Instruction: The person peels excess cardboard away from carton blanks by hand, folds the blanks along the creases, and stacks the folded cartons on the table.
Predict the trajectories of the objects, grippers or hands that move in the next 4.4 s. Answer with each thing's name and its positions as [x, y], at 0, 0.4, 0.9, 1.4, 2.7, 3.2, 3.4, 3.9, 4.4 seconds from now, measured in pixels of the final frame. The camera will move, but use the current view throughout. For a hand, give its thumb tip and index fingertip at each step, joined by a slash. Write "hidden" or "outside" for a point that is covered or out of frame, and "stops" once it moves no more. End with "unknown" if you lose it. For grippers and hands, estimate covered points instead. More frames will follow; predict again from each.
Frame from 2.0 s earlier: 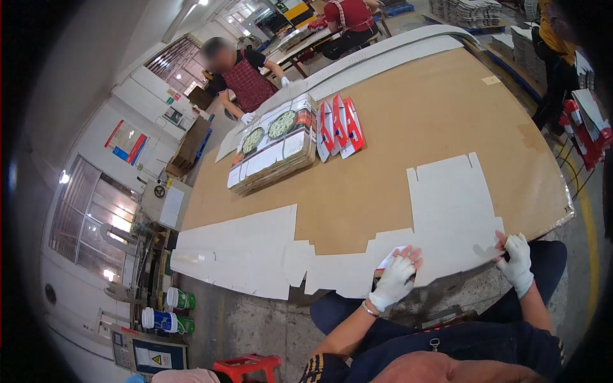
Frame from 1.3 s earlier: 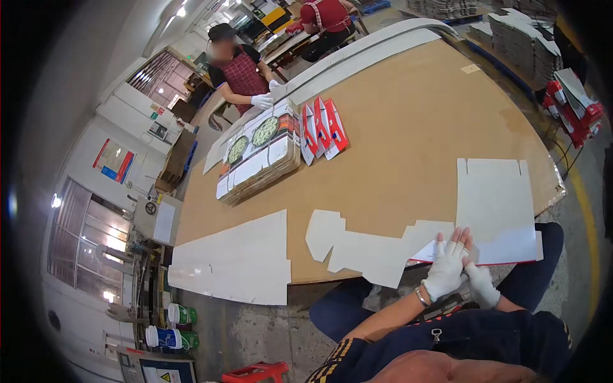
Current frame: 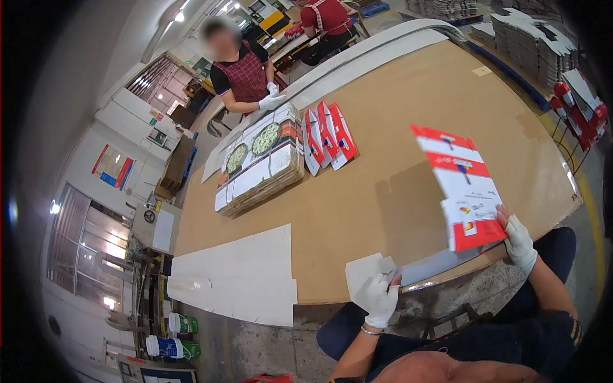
red and white carton blank: [460, 206] [449, 211] [448, 207] [455, 210] [449, 223] [459, 218] [460, 216] [460, 211] [462, 211]
left hand: [399, 284]/[396, 274] [423, 281]/[407, 255] [424, 280]/[407, 253] [423, 280]/[407, 253] [370, 277]/[356, 270] [414, 276]/[413, 251] [428, 275]/[422, 248] [430, 272]/[423, 248] [431, 271]/[423, 247]
right hand: [504, 235]/[497, 217] [468, 275]/[461, 249] [461, 277]/[449, 254] [444, 290]/[432, 264] [439, 288]/[428, 262] [460, 260]/[441, 251] [458, 263]/[441, 254] [459, 267]/[445, 253] [462, 262]/[449, 248]

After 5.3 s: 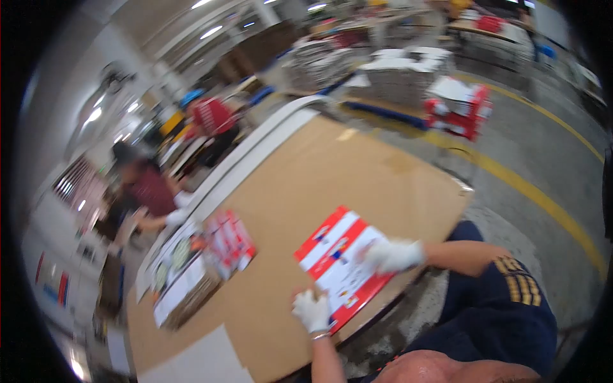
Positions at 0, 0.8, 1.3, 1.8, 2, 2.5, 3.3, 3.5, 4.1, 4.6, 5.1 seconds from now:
red and white carton blank: [345, 266] [311, 247] [239, 234] stops
red and white carton blank: hidden [204, 376] [204, 376] [199, 370] [260, 340] [323, 295] [330, 279] [331, 279] [368, 270] [320, 289] [326, 269]
left hand: [327, 294]/[312, 291] [299, 336]/[285, 326] outside outside [295, 359]/[291, 358] [331, 348]/[313, 328] [354, 308]/[347, 300] [358, 297]/[340, 286] [396, 312]/[369, 287] [357, 347]/[337, 330] [322, 341]/[319, 333]
right hand: [377, 273]/[364, 264] [366, 236]/[360, 227] [245, 232]/[246, 229] [338, 225]/[336, 234] [375, 266]/[368, 264] [396, 272]/[386, 277] [411, 261]/[405, 228] [413, 250]/[420, 216] [414, 273]/[410, 260] [388, 272]/[371, 267] [397, 261]/[377, 248]

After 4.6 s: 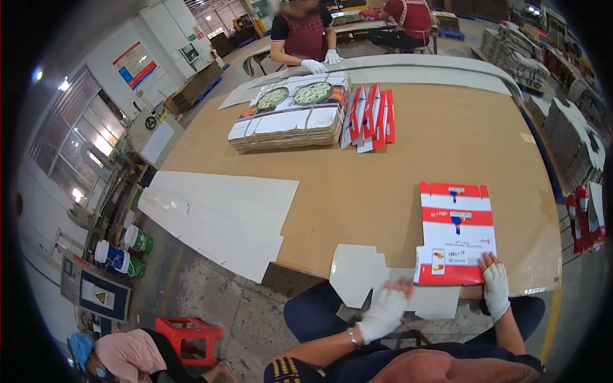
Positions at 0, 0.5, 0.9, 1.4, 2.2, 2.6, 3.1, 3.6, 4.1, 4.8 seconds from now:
red and white carton blank: [452, 241] [472, 231] [455, 243] [457, 247] [461, 243] [460, 242] [464, 243] [411, 124] [395, 121] [395, 121]
red and white carton blank: hidden hidden hidden hidden hidden hidden [232, 214] [232, 214] [325, 231] [440, 274]
left hand: [403, 311]/[411, 283] [388, 280]/[394, 272] [395, 307]/[395, 269] [368, 270]/[346, 253] [414, 289]/[420, 264] [417, 285]/[415, 257] [437, 310]/[434, 276] [265, 277]/[254, 253] [347, 287]/[349, 281] [400, 282]/[397, 272]
right hand: [485, 277]/[481, 261] [493, 276]/[496, 251] [435, 305]/[435, 276] [437, 304]/[437, 277] [445, 293]/[434, 278] [444, 300]/[438, 281] [459, 310]/[461, 299] [422, 132]/[424, 131] [385, 273]/[372, 253] [492, 308]/[494, 296]

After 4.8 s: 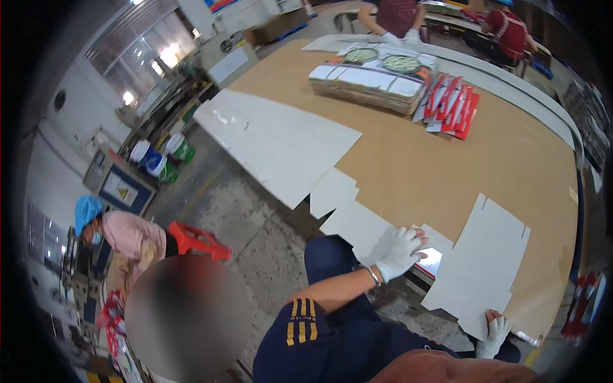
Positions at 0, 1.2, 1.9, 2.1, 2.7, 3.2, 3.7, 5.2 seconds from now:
red and white carton blank: [460, 263] [516, 236] [503, 237] [485, 240] [479, 249] [483, 252] [484, 252] [471, 117]
left hand: [423, 257]/[423, 248] [448, 324]/[472, 289] [412, 253]/[414, 245] [426, 267]/[431, 239] [396, 239]/[360, 212] [416, 253]/[432, 233] [427, 271]/[442, 248] [290, 201]/[293, 184]
right hand: [484, 325]/[490, 315] [496, 291]/[505, 276] [499, 293]/[510, 269] [474, 292]/[477, 267] [439, 298]/[449, 271] [457, 290]/[450, 269] [451, 290]/[447, 272] [471, 127]/[474, 126]

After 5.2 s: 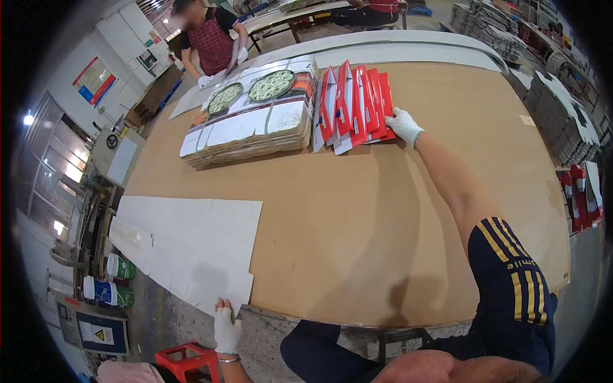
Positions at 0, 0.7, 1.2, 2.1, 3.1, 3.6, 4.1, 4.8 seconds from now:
red and white carton blank: [193, 249] [414, 288] [452, 297] [493, 297] [471, 261] [461, 266] [462, 270] [471, 272]
left hand: [235, 318]/[225, 299] [362, 346]/[367, 321] [412, 323]/[420, 310] [467, 338]/[481, 306] [386, 334]/[383, 330] [408, 339]/[400, 305] [352, 327]/[311, 312] [412, 329]/[420, 303]
right hand: [387, 119]/[390, 114] [478, 327]/[473, 327] [504, 322]/[511, 312] [488, 314]/[486, 308] [500, 288]/[501, 270] [450, 333]/[449, 307] [448, 332]/[447, 308] [460, 316]/[446, 306]

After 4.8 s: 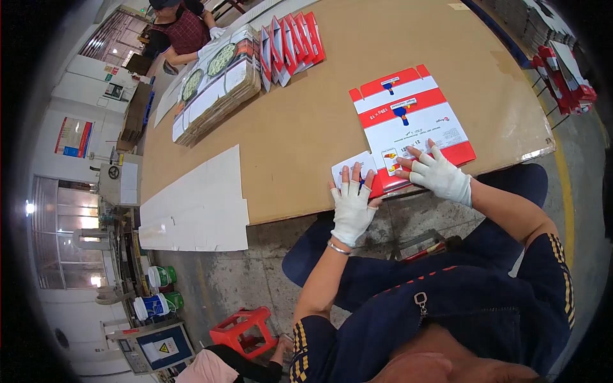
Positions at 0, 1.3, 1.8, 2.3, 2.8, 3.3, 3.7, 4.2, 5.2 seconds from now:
red and white carton blank: [409, 132] [420, 148] [381, 106] [349, 26] [308, 36] [283, 45] [289, 46] stops
red and white carton blank: hidden hidden [204, 205] [204, 205] [204, 205] [204, 205] [204, 205] [199, 207] [313, 167]
stack of folded red and white cartons: [287, 49] [287, 49] [287, 49] [287, 49] [283, 50] [270, 54] stops
left hand: [377, 200]/[369, 170] [389, 170]/[382, 173] [361, 162]/[360, 169] [314, 211]/[316, 216] [285, 212]/[285, 216] [279, 233]/[278, 237] [262, 275]/[252, 280] [252, 237]/[233, 230] [361, 222]/[357, 211]
right hand: [422, 180]/[398, 169] [438, 218]/[435, 208] [435, 155]/[433, 141] [376, 30]/[373, 24] [298, 30]/[311, 29] [275, 42]/[284, 42] [306, 69]/[305, 54] [381, 194]/[374, 170] [358, 214]/[353, 202]

